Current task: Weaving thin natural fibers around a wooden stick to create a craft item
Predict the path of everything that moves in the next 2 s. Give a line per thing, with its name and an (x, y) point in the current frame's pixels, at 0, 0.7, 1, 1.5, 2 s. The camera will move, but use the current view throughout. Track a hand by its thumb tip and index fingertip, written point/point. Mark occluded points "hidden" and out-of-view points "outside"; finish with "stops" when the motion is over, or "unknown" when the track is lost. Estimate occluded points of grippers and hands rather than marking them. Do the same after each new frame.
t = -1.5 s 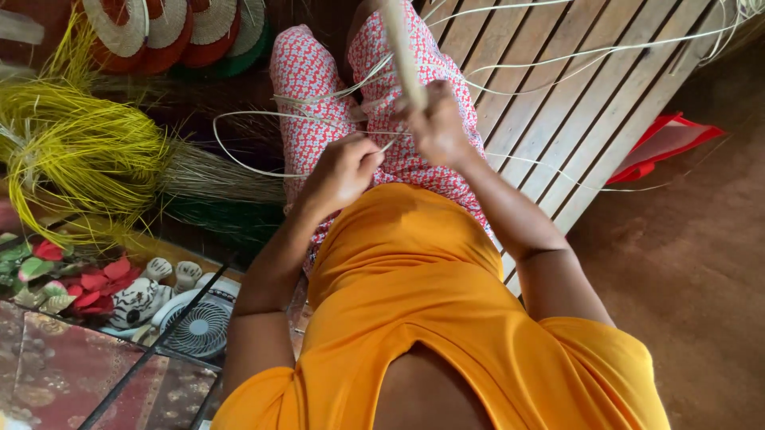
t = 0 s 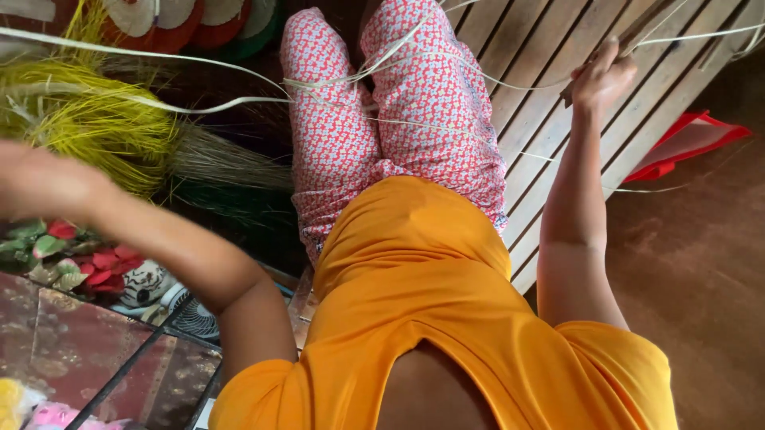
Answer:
wooden stick: (622, 45) (479, 64) (491, 60) (603, 37) (382, 54)
long pale fiber strand: (287, 98) (433, 124) (435, 117) (398, 112) (415, 74)
left hand: outside (416, 125)/(417, 126) (415, 127)/(414, 120) (381, 108)/(379, 116) (401, 117)/(403, 111)
right hand: (619, 43)/(592, 64) (450, 119)/(460, 111) (451, 116)/(466, 102) (574, 48)/(584, 42) (394, 95)/(412, 108)

